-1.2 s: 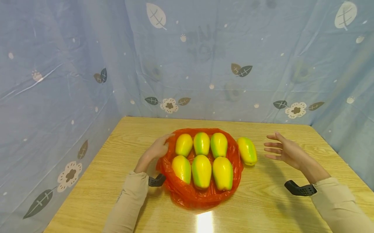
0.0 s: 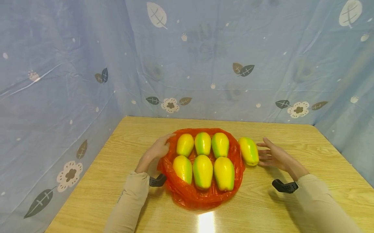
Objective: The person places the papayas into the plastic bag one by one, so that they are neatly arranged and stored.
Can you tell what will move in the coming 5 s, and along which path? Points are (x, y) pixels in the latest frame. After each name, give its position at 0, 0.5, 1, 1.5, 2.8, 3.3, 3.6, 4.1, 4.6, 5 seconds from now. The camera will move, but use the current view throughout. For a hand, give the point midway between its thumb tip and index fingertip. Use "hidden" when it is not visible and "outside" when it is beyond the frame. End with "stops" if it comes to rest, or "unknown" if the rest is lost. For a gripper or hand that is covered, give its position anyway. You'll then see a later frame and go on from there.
yellow-green papaya: (248, 151) (248, 151) (248, 151) (249, 150) (258, 143) (244, 140) (233, 141) (220, 143) (215, 145) (215, 146)
right hand: (262, 142) (258, 142) (254, 144) (254, 144) (267, 137) (252, 135) (240, 136) (228, 138) (223, 140) (222, 140)

